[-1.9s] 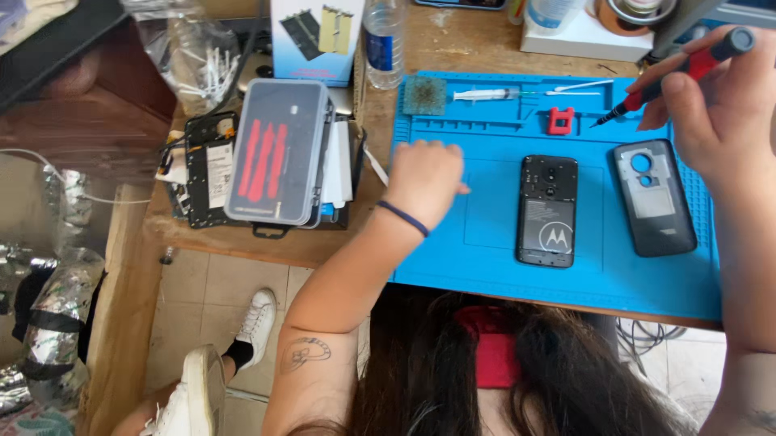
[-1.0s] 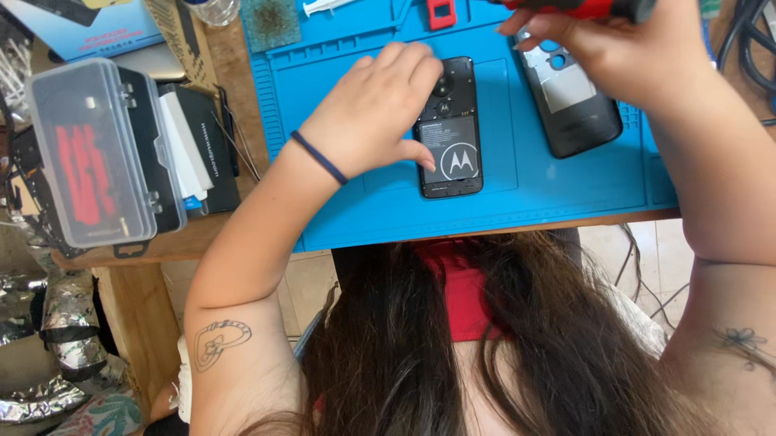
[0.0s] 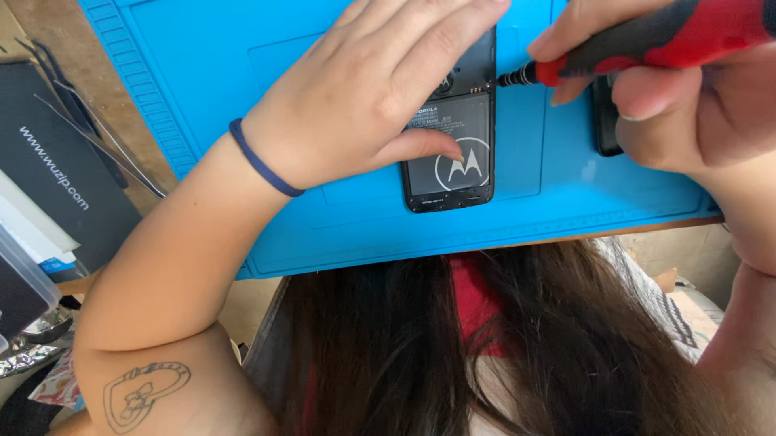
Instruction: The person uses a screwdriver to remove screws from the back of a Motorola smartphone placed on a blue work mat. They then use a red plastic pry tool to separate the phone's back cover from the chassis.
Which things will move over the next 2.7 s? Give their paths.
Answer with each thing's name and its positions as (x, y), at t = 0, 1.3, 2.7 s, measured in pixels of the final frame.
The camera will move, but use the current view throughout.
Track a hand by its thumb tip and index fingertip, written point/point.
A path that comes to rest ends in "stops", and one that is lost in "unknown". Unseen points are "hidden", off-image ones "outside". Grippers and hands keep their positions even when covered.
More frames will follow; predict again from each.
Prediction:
red and black precision screwdriver: (649, 41) (631, 47) (594, 58)
left hand: (462, 166)/(498, 8) (462, 165)/(500, 10) (457, 159)/(479, 22)
right hand: (639, 98)/(548, 44) (642, 104)/(542, 50) (619, 90)/(576, 59)

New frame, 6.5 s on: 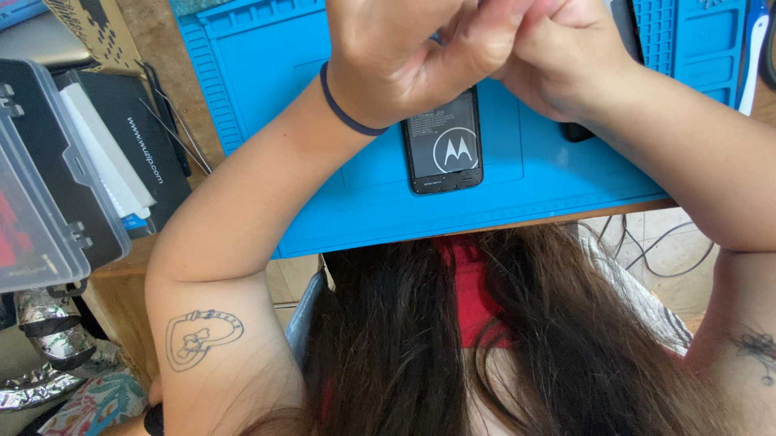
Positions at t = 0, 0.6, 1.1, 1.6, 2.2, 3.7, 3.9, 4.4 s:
left hand: outside/(461, 27) (532, 5)/outside (536, 32)/outside (536, 18)/outside (547, 49)/outside (526, 61)/outside (526, 46)/outside (531, 58)/outside
right hand: (504, 54)/(512, 58) (489, 38)/(471, 22) (486, 50)/(470, 62) (479, 70)/(460, 45) (455, 55)/(424, 11) (486, 56)/(472, 61) (487, 58)/(467, 43) (486, 43)/(464, 61)

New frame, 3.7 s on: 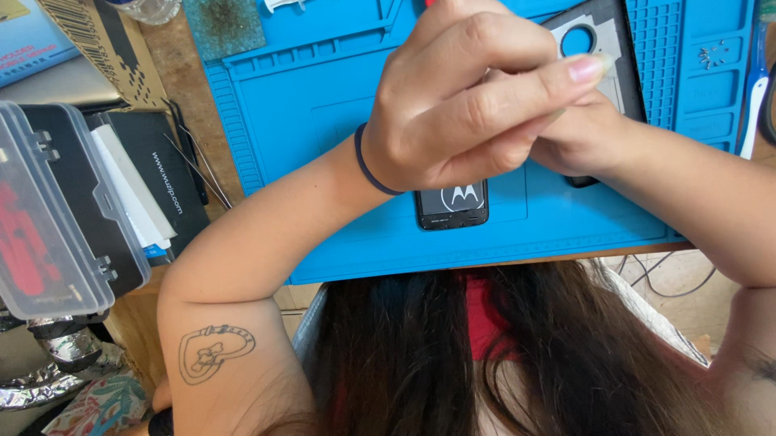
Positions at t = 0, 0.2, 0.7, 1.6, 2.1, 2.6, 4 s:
left hand: (539, 146)/(583, 73) (539, 133)/(579, 58) (544, 141)/(587, 67) (537, 163)/(582, 78) (543, 146)/(575, 76) (532, 136)/(580, 57) (544, 111)/(581, 54)
right hand: (500, 122)/(486, 122) (500, 122)/(482, 105) (500, 110)/(478, 121) (497, 124)/(498, 122) (492, 121)/(509, 134) (516, 128)/(504, 126) (523, 128)/(481, 106)

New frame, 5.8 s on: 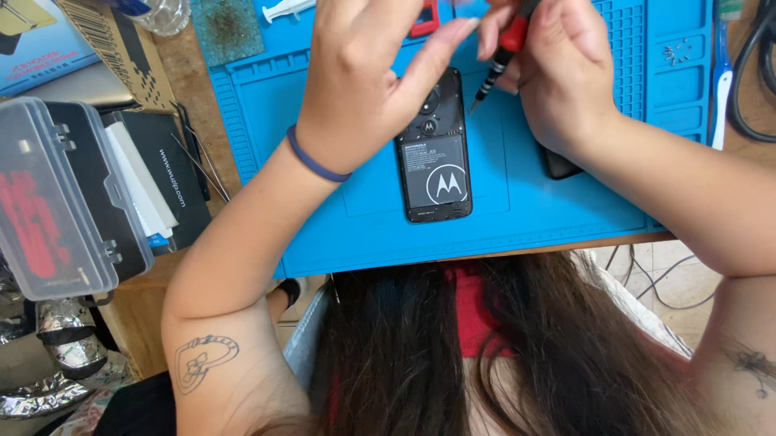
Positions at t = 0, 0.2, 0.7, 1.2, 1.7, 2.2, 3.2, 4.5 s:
red and black precision screwdriver: (515, 31) (532, 11) (522, 15) (521, 14) (521, 13) (520, 13) (518, 7) outside
left hand: (463, 39)/(450, 51) (467, 131)/(459, 123) (466, 125)/(456, 125) (468, 113)/(463, 111) (463, 113)/(460, 117) (464, 105)/(459, 113) (463, 116)/(458, 115) (465, 122)/(457, 116)
right hand: (545, 13)/(498, 24) outside/(529, 19) outside/(506, 32) outside/(508, 28) outside/(507, 27) outside/(506, 28) outside/(508, 23) outside

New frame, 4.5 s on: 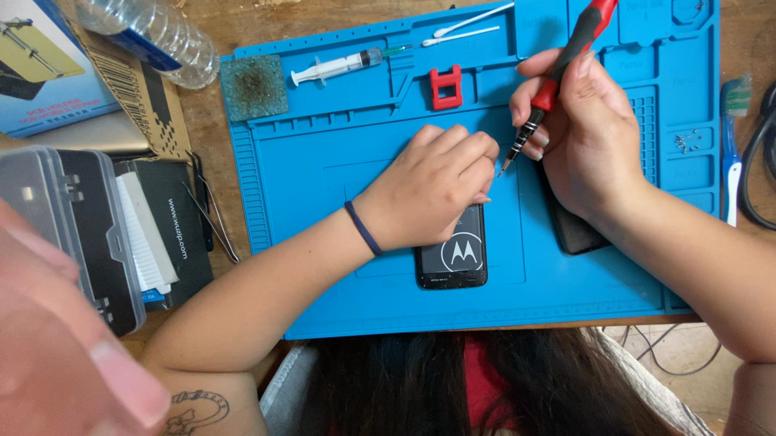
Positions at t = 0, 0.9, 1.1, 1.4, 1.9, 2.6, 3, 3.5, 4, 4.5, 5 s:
red and black precision screwdriver: (558, 75) (566, 61) (567, 59) (558, 81) (515, 151) (516, 196) stops
left hand: (487, 192)/(480, 187) (478, 191)/(479, 204) (498, 185)/(483, 196) (489, 225)/(491, 183) (439, 296)/(482, 149) (444, 289)/(464, 147) stops
right hand: (578, 64)/(525, 74) (580, 64)/(524, 76) (580, 64)/(523, 75) (553, 78)/(528, 56) (514, 199)/(524, 96) (485, 207)/(498, 200) (489, 202)/(494, 195) (502, 199)/(497, 195) (501, 196)/(490, 190) (493, 190)/(481, 187) (508, 185)/(483, 190)

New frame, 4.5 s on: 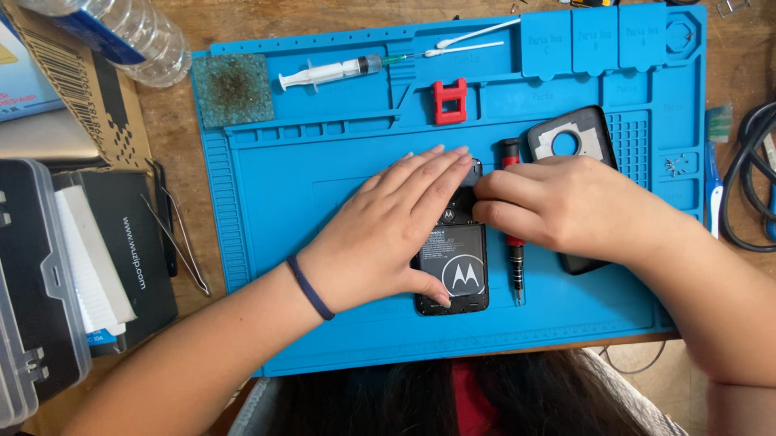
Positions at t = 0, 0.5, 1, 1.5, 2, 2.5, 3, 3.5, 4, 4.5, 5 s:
left hand: (445, 317)/(468, 168) (446, 316)/(468, 167) (446, 316)/(469, 167) (445, 317)/(469, 169) (446, 316)/(469, 167) (445, 313)/(467, 171) (444, 310)/(464, 173) (466, 232)/(430, 175) (461, 224)/(458, 216) (416, 158)/(416, 167) (410, 133)/(406, 141)
right hand: (497, 213)/(486, 211) (511, 208)/(486, 213) (503, 259)/(483, 261) (496, 243)/(487, 270) (530, 137)/(528, 144) (502, 128)/(512, 102) (492, 115)/(507, 92) (481, 163)/(503, 135) (468, 235)/(478, 232) (469, 121)/(480, 103) (461, 102)/(463, 81)

